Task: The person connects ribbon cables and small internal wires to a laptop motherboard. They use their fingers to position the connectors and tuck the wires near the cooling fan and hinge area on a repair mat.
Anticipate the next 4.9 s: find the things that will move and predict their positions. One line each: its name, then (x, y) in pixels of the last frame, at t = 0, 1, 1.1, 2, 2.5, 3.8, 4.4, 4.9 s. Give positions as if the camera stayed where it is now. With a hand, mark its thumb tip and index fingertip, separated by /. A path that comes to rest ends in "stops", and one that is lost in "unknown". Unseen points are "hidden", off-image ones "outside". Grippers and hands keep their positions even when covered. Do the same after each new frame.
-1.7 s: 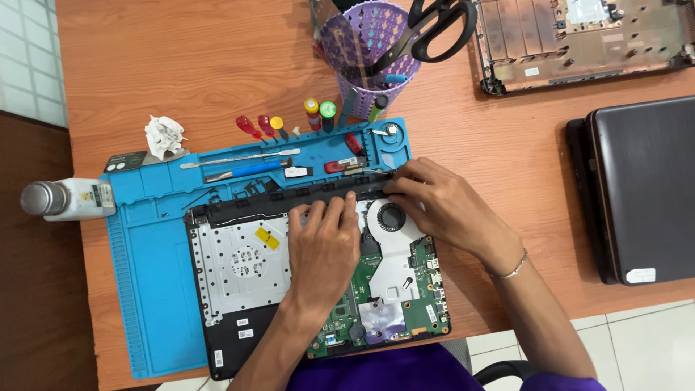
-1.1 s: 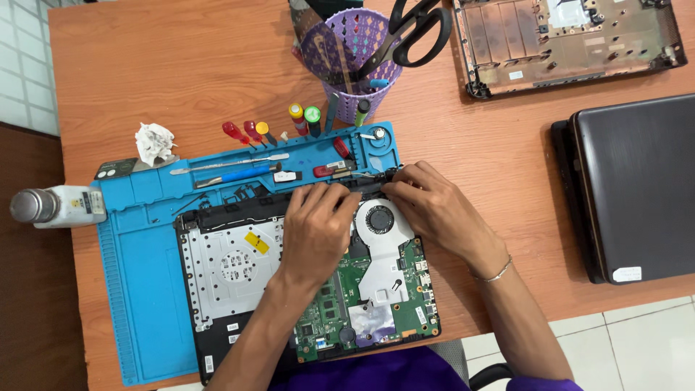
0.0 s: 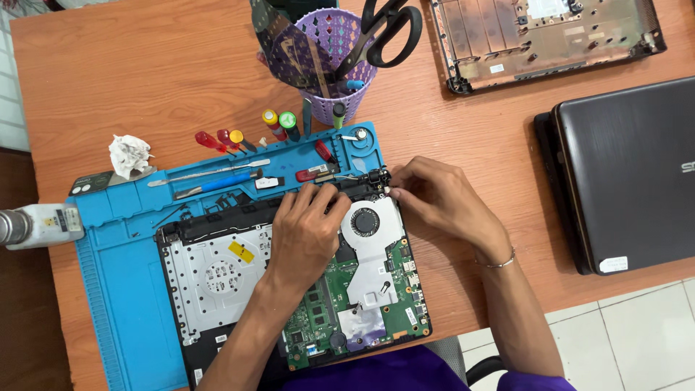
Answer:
left hand: (332, 215)/(343, 204) (329, 213)/(341, 200) (329, 213)/(341, 200) (358, 203)/(373, 190) (354, 211)/(374, 193) (358, 215)/(379, 188) (356, 213)/(377, 186) (357, 216)/(385, 188)

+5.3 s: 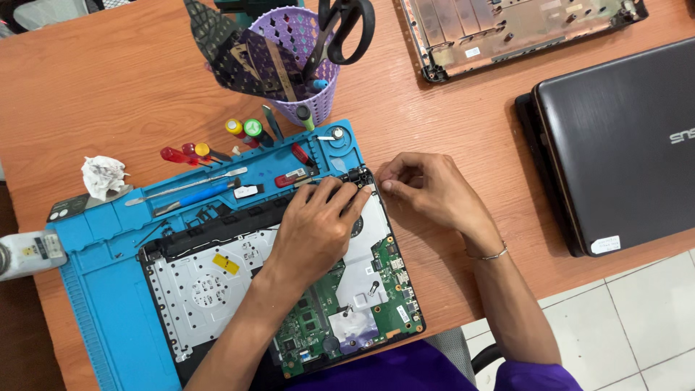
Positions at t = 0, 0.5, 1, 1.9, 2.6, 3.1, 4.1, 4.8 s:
black cable with silver power jack: (370, 189) (369, 190) (367, 185) (370, 189) (360, 192) (338, 200) (313, 221) (309, 222)
left hand: (348, 215)/(366, 186) (349, 196)/(359, 186) (352, 195)/(360, 180) (350, 200)/(362, 189) (309, 207)/(331, 188) (305, 236)/(299, 234) (308, 234)/(300, 234) (280, 244)/(285, 220)
right hand: (384, 185)/(384, 182) (375, 198)/(374, 180) (377, 180)/(373, 172) (375, 188)/(371, 176) (380, 189)/(377, 176) (380, 189)/(381, 180) (340, 262)/(334, 242) (345, 222)/(335, 206)

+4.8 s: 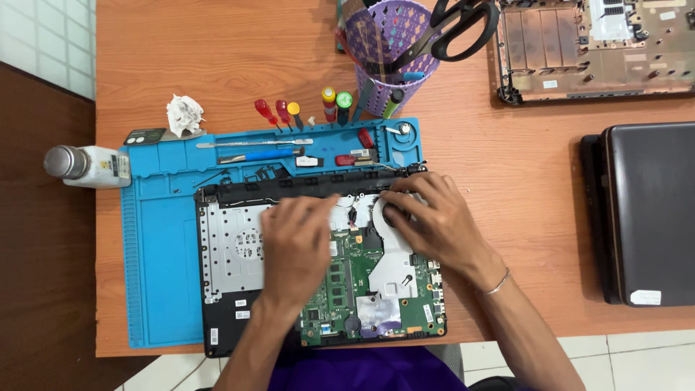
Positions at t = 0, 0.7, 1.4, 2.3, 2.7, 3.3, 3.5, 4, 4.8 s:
black cable with silver power jack: (356, 204) (388, 192) (414, 188) (419, 190) stops
left hand: (326, 218)/(336, 197) (341, 235)/(339, 208) (399, 217)/(400, 187) (405, 218)/(406, 189) (407, 218)/(411, 187) (409, 208)/(413, 185) (403, 213)/(414, 184) (401, 208)/(410, 182) (397, 214)/(413, 185)
right hand: (390, 213)/(386, 195) (431, 189)/(431, 177) (430, 186)/(431, 178) (428, 194)/(429, 185) (432, 193)/(434, 183) (430, 178)/(434, 173) (438, 178)/(435, 174) (429, 196)/(433, 186) (431, 200)/(429, 181)

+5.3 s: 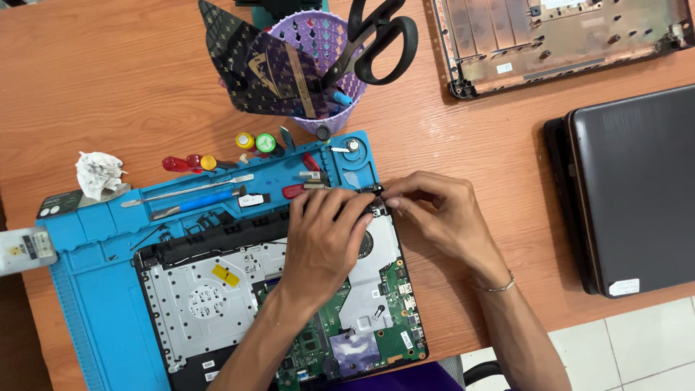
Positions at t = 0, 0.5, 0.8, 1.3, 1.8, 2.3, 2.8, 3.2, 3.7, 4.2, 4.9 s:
black cable with silver power jack: (378, 203) (363, 191) (338, 196) (304, 212) (314, 254) (314, 253) (299, 259) (314, 263) (319, 248) (290, 235) (305, 223)
left hand: (369, 219)/(369, 197) (357, 200)/(357, 192) (334, 210)/(332, 199) (304, 230)/(296, 216) (311, 279)/(309, 269) (312, 280)/(308, 271) (306, 282)/(307, 266) (268, 270)/(285, 260) (237, 279)/(257, 261) (254, 333)/(257, 324) (245, 327)/(247, 320)
right hand: (392, 205)/(388, 192) (401, 213)/(391, 203) (394, 217)/(386, 205) (317, 273)/(317, 244) (314, 257)/(320, 246) (317, 254)/(319, 246) (311, 255)/(315, 246) (317, 254)/(323, 246) (327, 241)/(334, 232) (327, 244)/(337, 237) (326, 255)/(341, 246)

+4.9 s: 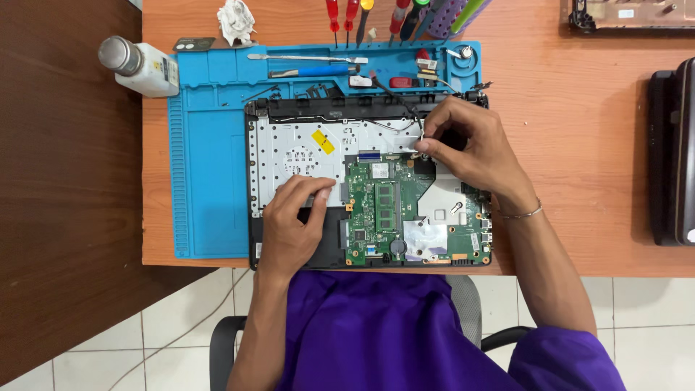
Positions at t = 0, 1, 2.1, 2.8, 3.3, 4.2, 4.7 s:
black cable with silver power jack: (406, 109) (401, 138) (434, 135) (435, 126) (438, 146) (478, 121) (480, 120)
left hand: (326, 191)/(330, 184) (363, 137)/(357, 109) (391, 135)/(392, 125) (394, 132)/(393, 123) (419, 108)/(429, 98) (473, 117)/(475, 113) (457, 123)/(475, 115)
right hand: (416, 145)/(432, 139) (445, 140)/(447, 131) (483, 157)/(481, 140) (489, 147)/(484, 128) (455, 203)/(443, 183) (489, 123)/(486, 113) (492, 129)/(488, 118)

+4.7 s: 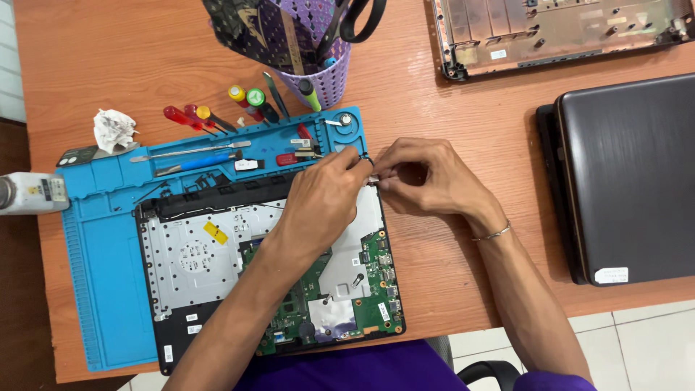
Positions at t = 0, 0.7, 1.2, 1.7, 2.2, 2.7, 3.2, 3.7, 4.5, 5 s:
left hand: (349, 185)/(364, 175) (346, 189)/(354, 186) (350, 190)/(353, 187) (351, 190)/(356, 185) (336, 189)/(359, 178) (339, 187)/(356, 181) (329, 187)/(353, 175) (343, 178)/(351, 175) (351, 171)/(352, 170) (347, 193)/(356, 185)

